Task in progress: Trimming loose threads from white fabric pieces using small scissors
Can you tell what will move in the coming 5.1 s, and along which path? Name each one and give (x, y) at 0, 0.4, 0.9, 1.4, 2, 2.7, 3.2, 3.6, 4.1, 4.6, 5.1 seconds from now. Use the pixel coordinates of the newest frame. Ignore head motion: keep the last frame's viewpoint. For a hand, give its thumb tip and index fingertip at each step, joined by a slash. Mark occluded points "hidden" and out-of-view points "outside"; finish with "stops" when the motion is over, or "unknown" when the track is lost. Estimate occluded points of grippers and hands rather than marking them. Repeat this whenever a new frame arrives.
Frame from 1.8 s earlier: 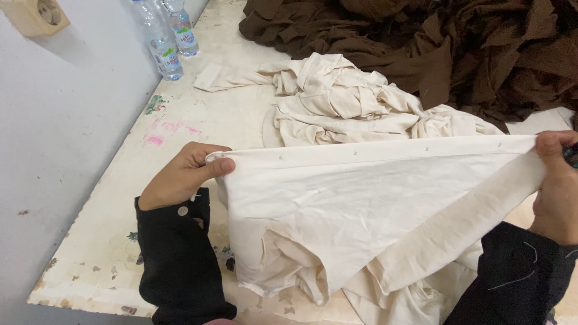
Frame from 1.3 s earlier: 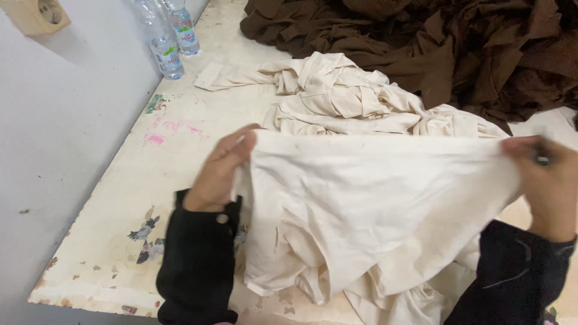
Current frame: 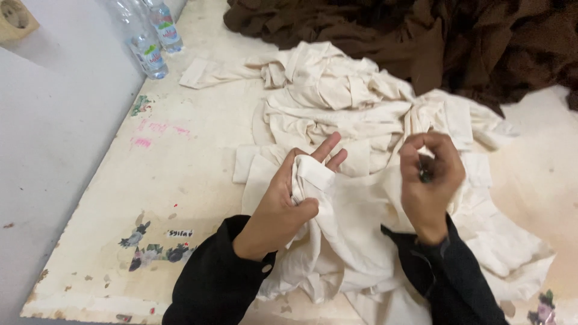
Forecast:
cream-white button shirt: (370, 221) (360, 235) (367, 224) (360, 240) (366, 221) (360, 232) (367, 221) (361, 234) (355, 236) (355, 236) (353, 228)
small black and teal thread snips: (424, 170) (372, 215) (394, 182) (367, 213) (383, 172) (370, 198) (415, 183) (365, 191) (352, 200) (355, 195) (360, 191)
left hand: (319, 206)/(311, 181) (321, 198)/(318, 170) (329, 206)/(327, 178) (329, 204)/(338, 155) (321, 204)/(316, 179) (333, 210)/(352, 151) (336, 170)/(339, 182) (330, 164)/(319, 178) (332, 169)/(318, 186) (329, 169)/(317, 187) (311, 154)/(298, 166)
right hand: (405, 150)/(404, 154) (333, 195)/(336, 182) (388, 167)/(384, 167) (333, 196)/(333, 187) (355, 164)/(354, 140) (365, 179)/(362, 183) (383, 158)/(388, 161) (347, 201)/(361, 173) (343, 203)/(339, 190) (348, 200)/(350, 185) (339, 190)/(340, 184)

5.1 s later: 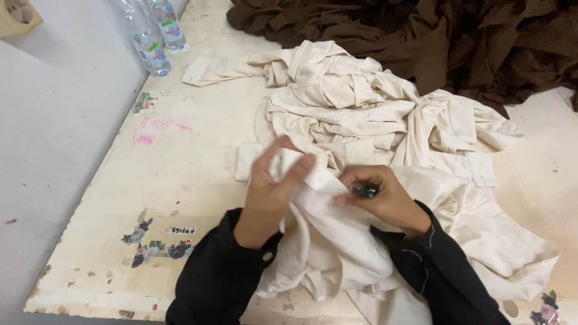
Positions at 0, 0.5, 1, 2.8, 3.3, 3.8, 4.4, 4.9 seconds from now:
cream-white button shirt: (357, 226) (354, 220) (351, 227) (342, 204) (338, 218) (332, 218) (328, 172) (334, 178)
small black and teal thread snips: (364, 190) (398, 181) (360, 190) (551, 278) (534, 297) (504, 247) (468, 185) (522, 258)
left hand: (316, 151)/(303, 164) (326, 161)/(329, 182) (321, 155)/(324, 178) (183, 221)/(193, 226) (179, 244)/(191, 233) (232, 172)/(223, 159) (220, 102)/(239, 106) (196, 103)/(208, 87)
right hand: (343, 188)/(344, 183) (358, 167)/(361, 155) (346, 192)/(350, 177) (542, 276)/(532, 260) (521, 309)/(509, 282) (460, 221)/(455, 213) (455, 161)/(452, 168) (524, 204)/(509, 211)

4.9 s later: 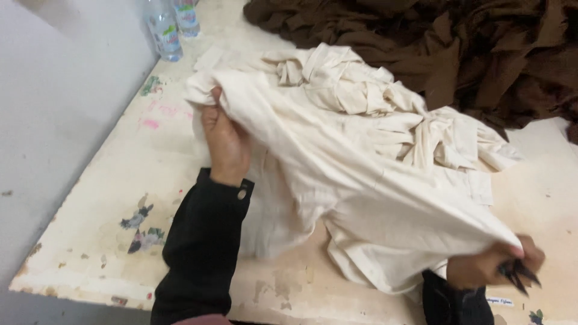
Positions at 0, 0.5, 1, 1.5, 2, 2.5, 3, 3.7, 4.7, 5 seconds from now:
cream-white button shirt: (348, 181) (327, 188) (312, 193) (317, 168) (329, 154) (328, 161) (317, 174) (323, 174) (327, 172) (327, 165)
small black and teal thread snips: (518, 274) outside (332, 244) (351, 198) (453, 175) (431, 189) (363, 211) (413, 206) (383, 236) (389, 212)
right hand: (525, 223)/(509, 228) outside/(397, 302) (336, 246)/(316, 220) (345, 200)/(337, 186) (438, 158)/(432, 165) (417, 174)/(414, 166) (347, 212)/(343, 194) (393, 201)/(389, 213) (374, 217)/(387, 223) (364, 203)/(371, 189)

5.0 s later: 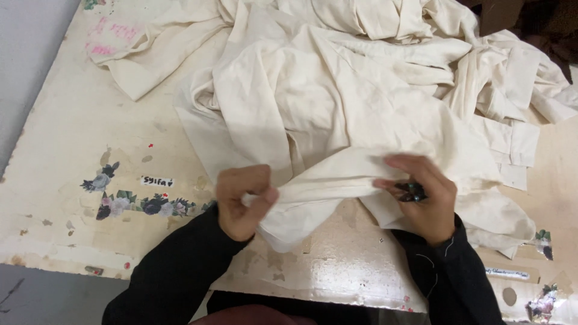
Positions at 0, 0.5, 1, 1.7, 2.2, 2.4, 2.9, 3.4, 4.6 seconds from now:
cream-white button shirt: (334, 126) (328, 130) (323, 133) (325, 134) (326, 132) (325, 130) (328, 131) (325, 133) (320, 135)
small black and teal thread snips: (411, 190) (398, 190) (395, 208) (407, 209) (398, 203) (401, 205) (400, 205) (366, 210) (373, 241)
left hand: (276, 193)/(257, 208) (154, 118)/(167, 140) (332, 211)/(330, 214) (275, 161)/(286, 183) (326, 196)/(331, 193) (323, 195)/(324, 197) (321, 192)/(324, 194) (326, 205)/(322, 205) (335, 230)/(326, 209)
right hand: (378, 175)/(391, 159) (380, 185)/(375, 176) (360, 209)/(358, 210) (378, 200)/(372, 215) (369, 194)/(364, 202) (370, 196)/(365, 207) (370, 199)/(365, 208) (347, 201)/(349, 184) (347, 221)/(350, 211)

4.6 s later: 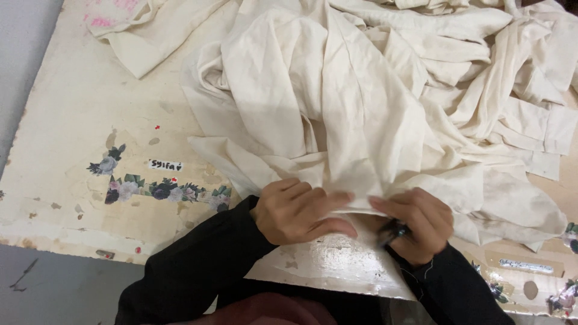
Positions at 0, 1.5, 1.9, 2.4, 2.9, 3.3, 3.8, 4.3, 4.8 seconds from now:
cream-white button shirt: (339, 117) (340, 121) (335, 127) (341, 128) (347, 139) (349, 136) (342, 141) (336, 155) (331, 151)
small black and teal thread snips: (393, 234) (351, 262) outside (398, 233) (444, 269) (472, 233) (466, 215) (429, 276) (450, 225)
left hand: (354, 223)/(344, 199) (341, 222)/(314, 225) (302, 206)/(301, 205) (300, 209)/(295, 215) (289, 202)/(304, 224) (276, 189)/(267, 205) (202, 191)/(194, 211) (395, 243)/(383, 247) (288, 241)/(299, 249)
right hand: (365, 211)/(368, 201) (335, 237)/(333, 223) (310, 290)/(319, 299) (388, 213)/(390, 208) (425, 245)/(435, 249) (430, 218)/(431, 216) (465, 192)/(455, 194) (426, 250)/(429, 239) (447, 208)/(427, 203)

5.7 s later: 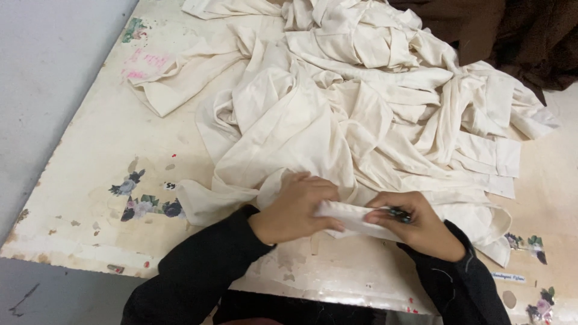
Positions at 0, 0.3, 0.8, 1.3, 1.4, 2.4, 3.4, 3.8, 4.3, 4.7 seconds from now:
small black and teal thread snips: (396, 214) (407, 206) (378, 232) (382, 219) (386, 213) (409, 216) (391, 208) (346, 228) (376, 218) (366, 223)
left hand: (346, 231)/(340, 205) (331, 218)/(318, 214) (335, 213)/(319, 214) (336, 223)/(330, 222) (339, 223)/(334, 222) (299, 196)/(271, 208) (320, 194)/(315, 203) (329, 217)/(324, 212) (330, 216)/(327, 213) (320, 211)/(316, 212)
right hand: (367, 220)/(363, 217) (378, 208)/(373, 209) (351, 216)/(355, 202) (361, 213)/(354, 223) (359, 209)/(359, 227) (380, 205)/(389, 209) (365, 202)/(366, 200) (329, 210)/(329, 201) (344, 210)/(342, 224) (352, 210)/(354, 193)

